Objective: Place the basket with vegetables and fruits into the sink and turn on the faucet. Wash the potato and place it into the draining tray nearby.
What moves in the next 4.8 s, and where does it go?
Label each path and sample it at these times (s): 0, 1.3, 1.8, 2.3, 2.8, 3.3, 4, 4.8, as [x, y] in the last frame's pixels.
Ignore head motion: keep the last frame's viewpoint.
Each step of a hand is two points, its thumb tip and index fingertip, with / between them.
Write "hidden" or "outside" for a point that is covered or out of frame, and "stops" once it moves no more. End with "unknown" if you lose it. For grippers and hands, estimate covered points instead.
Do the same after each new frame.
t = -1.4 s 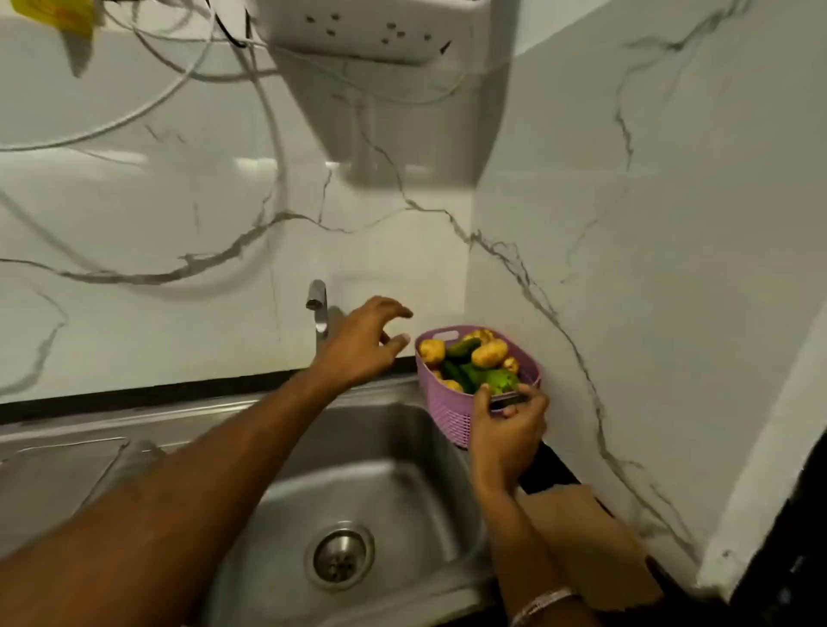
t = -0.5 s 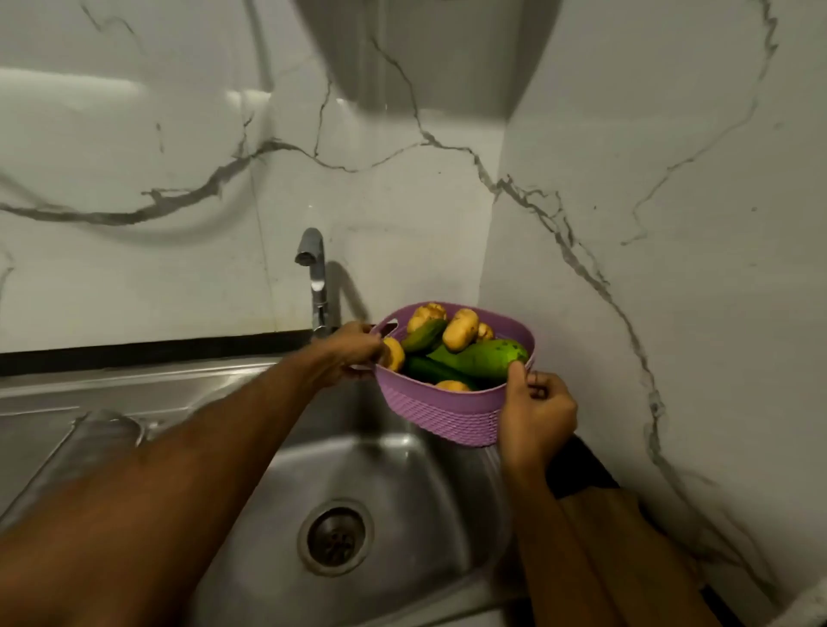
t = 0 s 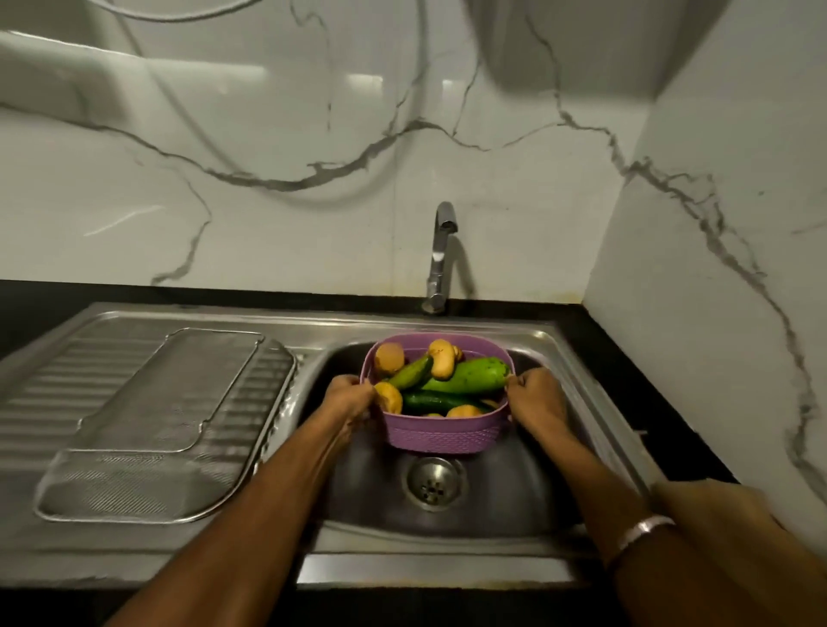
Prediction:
purple plastic basket of vegetables: [439, 392] [427, 410] stops
wire mesh draining tray: [171, 421] [171, 421] [171, 421] [171, 421] [171, 421] [180, 421] [175, 330] [172, 409]
oblong yellow potato: [442, 358] [442, 358] [442, 358] [442, 358] [442, 358] [442, 358] [442, 358] [430, 372]
left hand: [380, 405]/[383, 393] [368, 406]/[382, 395] [370, 410]/[380, 398] [371, 412]/[380, 397] [379, 361]/[379, 336] [151, 358]/[139, 406] [12, 269]/[94, 249] [253, 327]/[258, 298]
right hand: [511, 375]/[514, 393] [432, 294]/[443, 296] [436, 297]/[446, 298] [437, 298]/[444, 300] [430, 364]/[438, 373] [248, 383]/[277, 397] [298, 308]/[272, 325] [356, 372]/[361, 379]

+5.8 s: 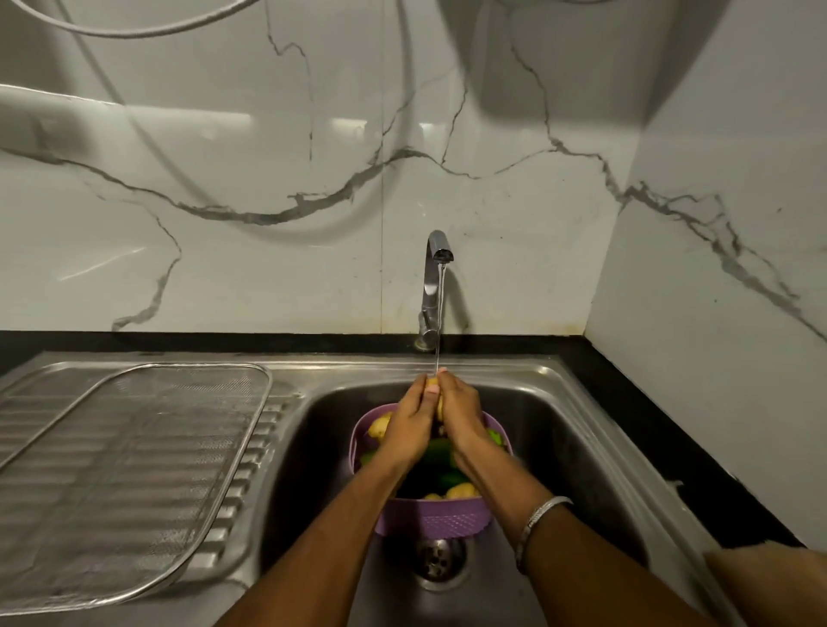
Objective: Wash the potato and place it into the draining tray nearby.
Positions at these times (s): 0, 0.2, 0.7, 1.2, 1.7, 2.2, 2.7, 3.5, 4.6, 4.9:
oblong yellow potato: [433, 390] [438, 400] [441, 397] [444, 402] [444, 403] [444, 398] [443, 392] [440, 388] [432, 391] [433, 397]
left hand: [431, 387]/[426, 372] [430, 392]/[431, 375] [430, 371]/[452, 387] [438, 381]/[454, 371] [446, 381]/[456, 383] [417, 378]/[436, 388] [433, 372]/[438, 382] [429, 367]/[434, 387] [427, 378]/[439, 385] [425, 383]/[440, 396]
right hand: [441, 374]/[425, 383] [437, 387]/[426, 390] [432, 416]/[438, 380] [450, 374]/[439, 373] [464, 366]/[452, 392] [430, 377]/[423, 385] [454, 374]/[434, 398] [450, 371]/[429, 401] [436, 426]/[446, 359] [439, 444]/[444, 364]

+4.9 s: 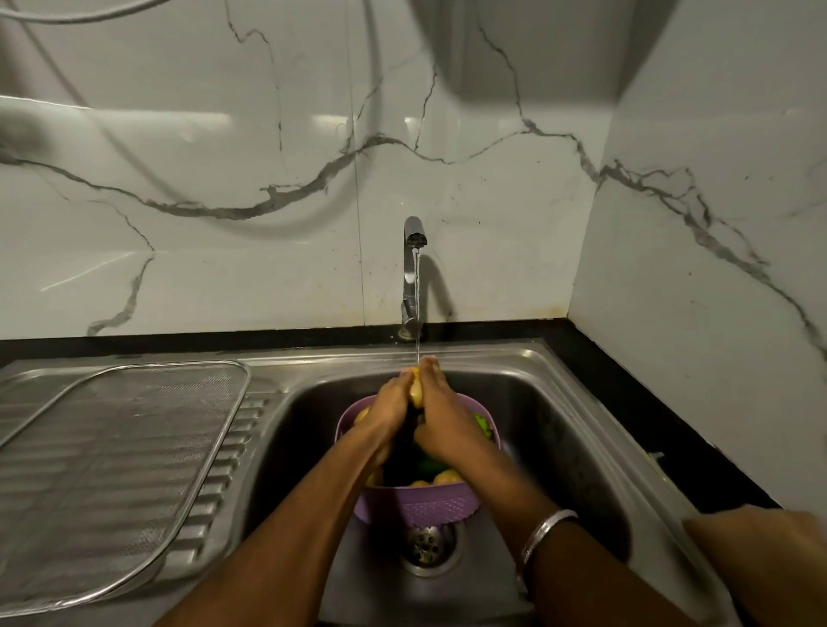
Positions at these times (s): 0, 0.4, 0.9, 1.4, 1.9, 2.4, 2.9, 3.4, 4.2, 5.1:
oblong yellow potato: [416, 387] [422, 403] [414, 382] [422, 381] [426, 377] [427, 373] [424, 356] [416, 370] [427, 371] [426, 374]
left hand: [407, 372]/[423, 385] [415, 382]/[424, 386] [401, 371]/[415, 373] [409, 354]/[420, 369] [422, 358]/[433, 369] [419, 375]/[416, 345] [408, 340]/[424, 345] [402, 347]/[414, 365] [416, 365]/[427, 360] [414, 373]/[423, 365]
right hand: [423, 432]/[425, 353] [428, 435]/[428, 362] [421, 386]/[409, 379] [414, 392]/[408, 376] [426, 392]/[416, 375] [434, 360]/[425, 354] [423, 354]/[420, 339] [430, 356]/[410, 385] [437, 364]/[433, 348] [417, 368]/[430, 350]

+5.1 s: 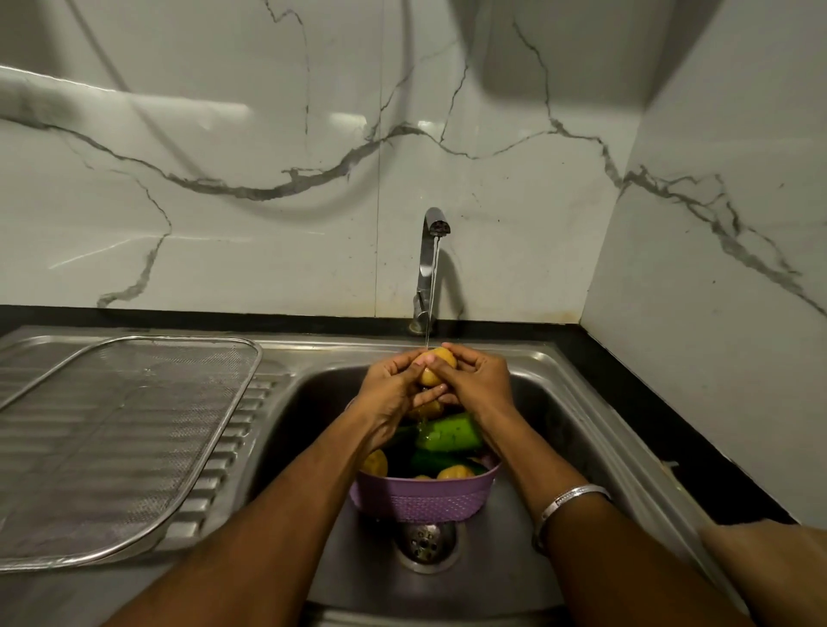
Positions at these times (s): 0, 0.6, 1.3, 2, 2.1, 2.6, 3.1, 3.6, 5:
oblong yellow potato: [437, 366] [421, 367] [429, 365] [429, 368] [423, 361] [428, 363] [433, 365] [421, 375] [431, 359]
left hand: [425, 364]/[434, 357] [409, 364]/[424, 362] [412, 357]/[427, 356] [420, 343]/[429, 348] [409, 337]/[426, 349] [412, 345]/[439, 376] [427, 341]/[421, 353] [412, 362]/[427, 383] [412, 331]/[421, 349]
right hand: [428, 359]/[442, 343] [427, 352]/[431, 345] [441, 340]/[437, 346] [439, 353]/[424, 370] [432, 352]/[422, 366] [424, 342]/[418, 356] [439, 356]/[428, 383] [430, 343]/[427, 364] [449, 346]/[425, 369]

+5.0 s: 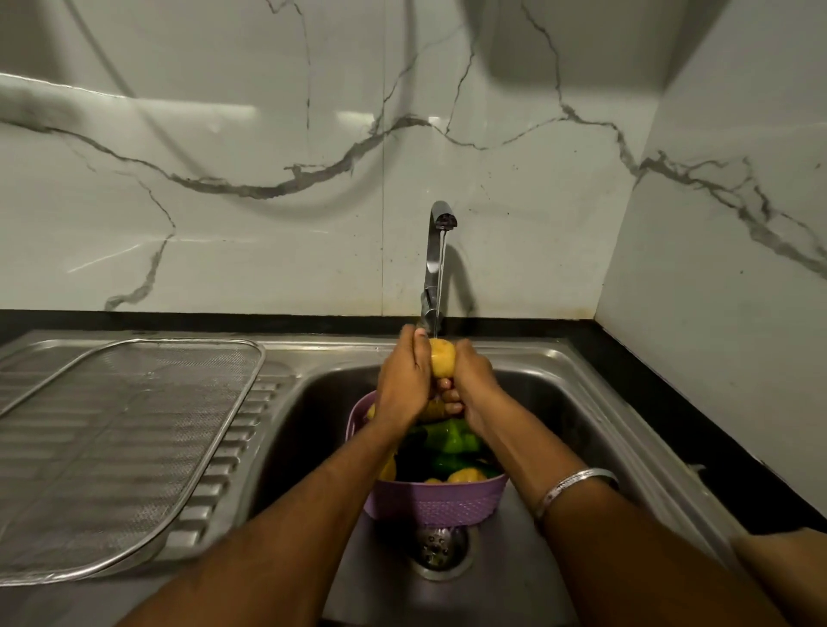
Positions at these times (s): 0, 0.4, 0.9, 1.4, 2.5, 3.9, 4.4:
oblong yellow potato: [441, 358] [436, 366] [426, 376] [441, 378] [436, 359] [449, 376] [431, 362]
left hand: [420, 330]/[431, 348] [420, 342]/[445, 361] [414, 350]/[429, 365] [426, 351]/[441, 363] [419, 338]/[437, 338] [425, 355]/[446, 377] [418, 337]/[429, 357]
right hand: [459, 344]/[434, 369] [438, 381]/[432, 358] [419, 418]/[419, 363] [429, 411]/[429, 358] [432, 370]/[444, 336] [454, 358]/[446, 346] [446, 329]/[433, 365]

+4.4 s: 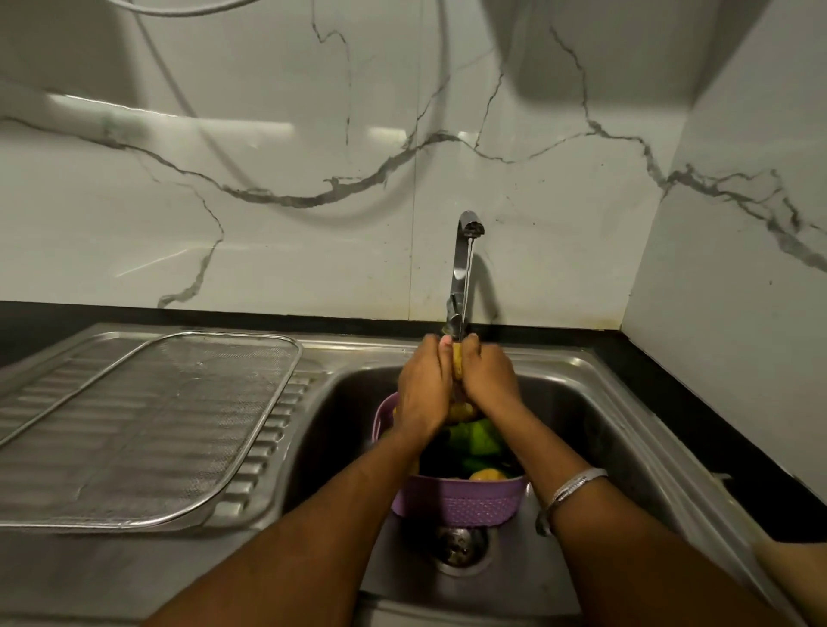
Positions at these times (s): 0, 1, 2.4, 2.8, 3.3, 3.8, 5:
oblong yellow potato: [456, 359] [458, 408] [154, 467] [143, 503] [167, 494] stops
round yellow potato: [408, 461] [408, 461] [408, 461] [393, 456] [406, 439] [458, 374] [458, 385]
left hand: [444, 338]/[454, 358] [448, 380]/[444, 403] [149, 490]/[204, 435] [129, 510]/[204, 444] [375, 350]/[373, 329] [468, 398]/[455, 349] [467, 417]/[461, 368]
right hand: [471, 332]/[457, 366] [466, 380]/[460, 406] [417, 457]/[434, 461] [391, 453]/[420, 462] [406, 415]/[415, 437] [464, 372]/[463, 373] [461, 363]/[462, 374]

